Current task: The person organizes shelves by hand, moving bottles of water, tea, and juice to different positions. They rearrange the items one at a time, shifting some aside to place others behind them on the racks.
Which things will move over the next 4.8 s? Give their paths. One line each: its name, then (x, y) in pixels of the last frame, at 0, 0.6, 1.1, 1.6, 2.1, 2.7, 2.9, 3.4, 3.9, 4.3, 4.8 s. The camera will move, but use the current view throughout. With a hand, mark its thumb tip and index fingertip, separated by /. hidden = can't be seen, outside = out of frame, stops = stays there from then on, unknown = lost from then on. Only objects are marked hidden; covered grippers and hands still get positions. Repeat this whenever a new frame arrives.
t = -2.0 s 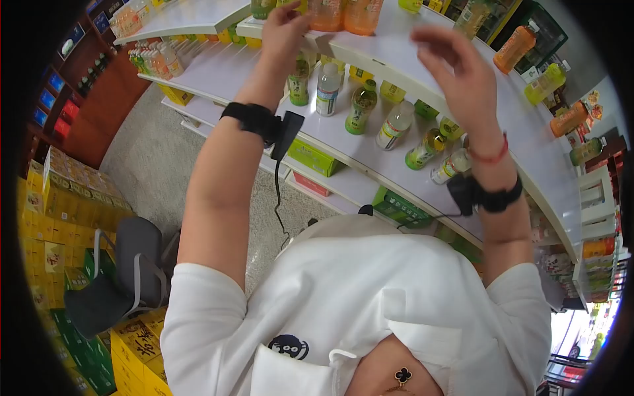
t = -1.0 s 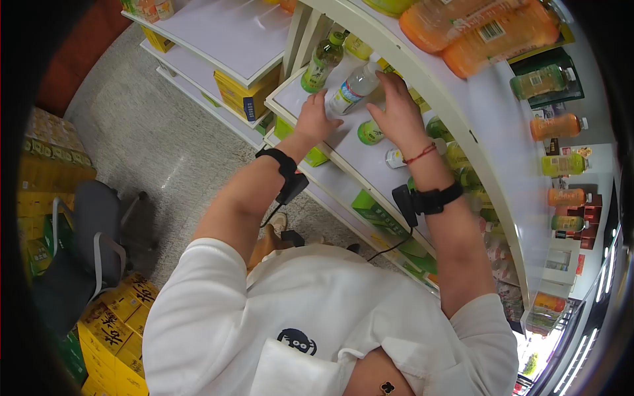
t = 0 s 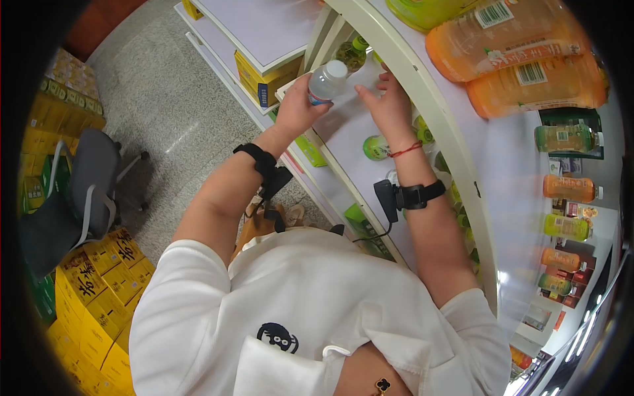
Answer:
clear water bottle with blue label: (326, 83) (317, 77) (320, 74) (318, 73) stops
green tea bottle: (377, 148) (377, 148) (377, 148) (377, 148) (377, 148) (402, 145) (406, 140) (372, 86) (367, 84) stops
clear bottle with yellow-green label: (414, 183) (414, 183) (414, 183) (414, 183) (414, 183) (414, 183) (418, 185) (418, 183) (416, 181) (409, 174) (347, 113)
left hand: (330, 106)/(317, 77) (304, 106)/(297, 76) (307, 101)/(301, 72) (308, 101)/(301, 73) (303, 106)/(299, 80) (399, 157)/(408, 123) (405, 160)/(407, 125) (377, 107)/(367, 72) (365, 105)/(353, 79) (350, 114)/(343, 85) (330, 144)/(326, 112)
right hand: (356, 91)/(383, 65) (333, 75)/(359, 63) (332, 72)/(346, 62) (330, 77)/(347, 60) (337, 97)/(352, 80) (442, 183)/(452, 175) (428, 191)/(445, 180) (422, 193)/(445, 176) (422, 191)/(446, 170) (412, 180)/(432, 160) (346, 117)/(365, 89)

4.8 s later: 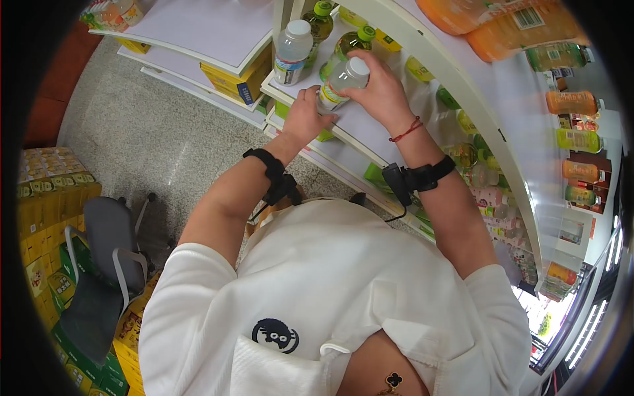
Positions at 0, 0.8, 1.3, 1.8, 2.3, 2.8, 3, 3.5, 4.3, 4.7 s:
clear bottle with yellow-green label: (343, 84) (333, 79) (317, 73) stops
green tea bottle: (434, 156) (434, 156) (434, 156) (434, 156) (434, 156) (453, 153) (456, 150) (418, 125) (357, 88) (374, 78)
clear bottle with yellow-green label: (467, 187) (467, 187) (467, 187) (467, 187) (467, 187) (477, 184) (475, 182) (471, 177) (435, 142) (412, 130)
left hand: (334, 119)/(319, 89) (323, 109)/(307, 88) (312, 103)/(292, 85) (313, 102)/(291, 87) (332, 122)/(315, 114) (452, 166)/(462, 139) (460, 171)/(463, 141) (430, 146)/(421, 115) (367, 107)/(342, 78) (383, 94)/(357, 66)
right hand: (345, 90)/(354, 56) (358, 94)/(372, 74) (329, 80)/(344, 61) (335, 83)/(347, 62) (451, 148)/(458, 129) (488, 183)/(497, 175) (484, 180)/(494, 172) (483, 177)/(494, 166) (445, 136)/(453, 119) (420, 127)/(426, 108)

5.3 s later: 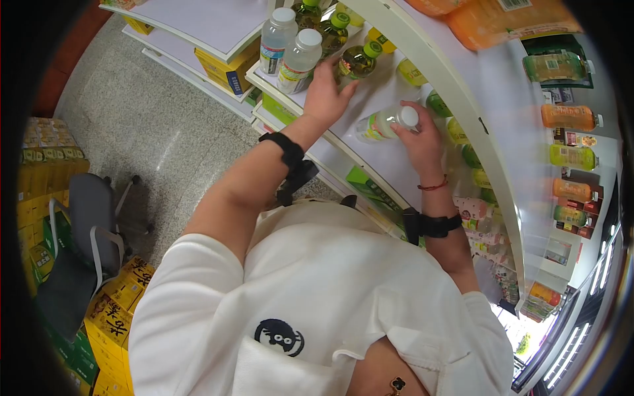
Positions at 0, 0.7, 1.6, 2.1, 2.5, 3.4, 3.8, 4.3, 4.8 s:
clear bottle with yellow-green label: (386, 124) (337, 84) (335, 84) (333, 78) (329, 76) stops
pink drink bottle: (461, 209) (461, 209) (461, 209) (461, 209) (461, 209) (461, 209) (464, 214) (454, 203) (396, 134)
left hand: (354, 85)/(336, 57) (328, 116)/(313, 88) (321, 114)/(305, 99) (311, 107)/(301, 99) (320, 107)/(301, 97) (383, 165)/(379, 150) (452, 216)/(457, 192) (448, 205)/(450, 194) (394, 157)/(384, 140)
right hand: (392, 126)/(403, 105) (335, 85)/(358, 59) (334, 85)/(338, 77) (337, 88)/(345, 80) (350, 114)/(360, 95) (448, 225)/(453, 223) (455, 222)/(466, 221) (454, 219)/(461, 218) (456, 216)/(463, 214)

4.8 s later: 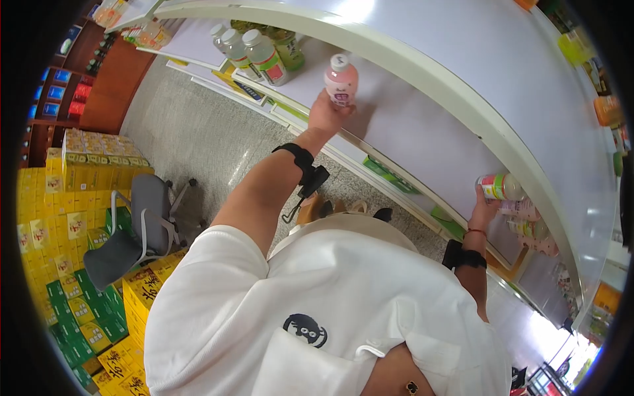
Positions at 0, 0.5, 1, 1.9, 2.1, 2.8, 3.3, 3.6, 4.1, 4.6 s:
pink drink bottle: (341, 82) (295, 67) (288, 65) stops
clear bottle with yellow-green label: (500, 187) (502, 187) (486, 165) (321, 42) (320, 38) (314, 36) (313, 37) (317, 39) (308, 52) (308, 52)
left hand: (354, 109)/(342, 95) (310, 88)/(295, 81) (299, 89)/(278, 79) (291, 93)/(274, 84) (291, 94)/(276, 86) (275, 90)/(252, 80) (279, 92)/(255, 82) (280, 93)/(258, 82) (287, 110)/(274, 92) (298, 120)/(294, 98)
right hand: (479, 185)/(492, 184) (480, 183)/(498, 184) (462, 175)/(476, 169) (313, 81)/(318, 68) (310, 81)/(314, 67) (305, 77)/(309, 63) (305, 75)/(307, 66) (310, 83)/(318, 63) (390, 144)/(393, 125) (444, 190)/(449, 177)

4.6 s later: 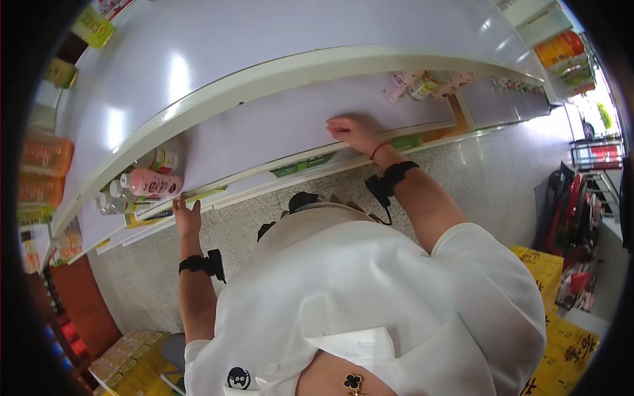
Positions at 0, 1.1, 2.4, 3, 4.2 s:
pink drink bottle: (399, 85) (406, 87) (166, 170) (160, 171) (169, 170)
clear bottle with yellow-green label: (426, 85) (438, 85) (416, 80) (334, 85) (159, 139)
left hand: (198, 203)/(181, 192) (410, 99)/(395, 75) (185, 164)/(165, 174) (182, 170)/(163, 181) (194, 182)/(175, 185)
right hand: (333, 134)/(327, 122) (420, 95)/(429, 81) (408, 86)/(414, 76) (338, 103)/(339, 82) (184, 165)/(177, 145)

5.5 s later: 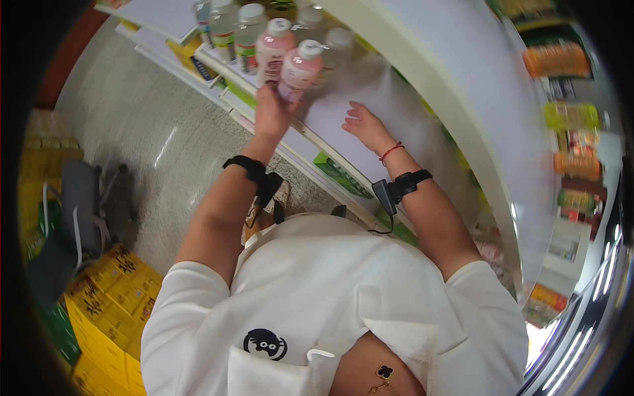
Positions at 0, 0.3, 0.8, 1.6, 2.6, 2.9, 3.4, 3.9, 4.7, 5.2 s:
pink drink bottle: (483, 250) (483, 250) (481, 248) (474, 227) (334, 86) (333, 86) (332, 85) (333, 89) (353, 113) (353, 113)
left hand: (296, 102)/(275, 87) (299, 105)/(284, 94) (315, 118)/(290, 98) (358, 190)/(355, 170) (312, 137)/(304, 115) (315, 129)/(303, 104) (314, 125)/(305, 101) (323, 139)/(309, 111) (409, 238)/(410, 220) (404, 277)/(401, 259)
right hand: (343, 126)/(350, 104) (405, 182)/(405, 171) (456, 249)/(459, 248) (456, 225)/(462, 218) (314, 110)/(324, 90) (315, 115)/(323, 94) (316, 114)/(324, 99) (362, 150)/(366, 130) (448, 258)/(447, 252) (449, 276)/(448, 270)

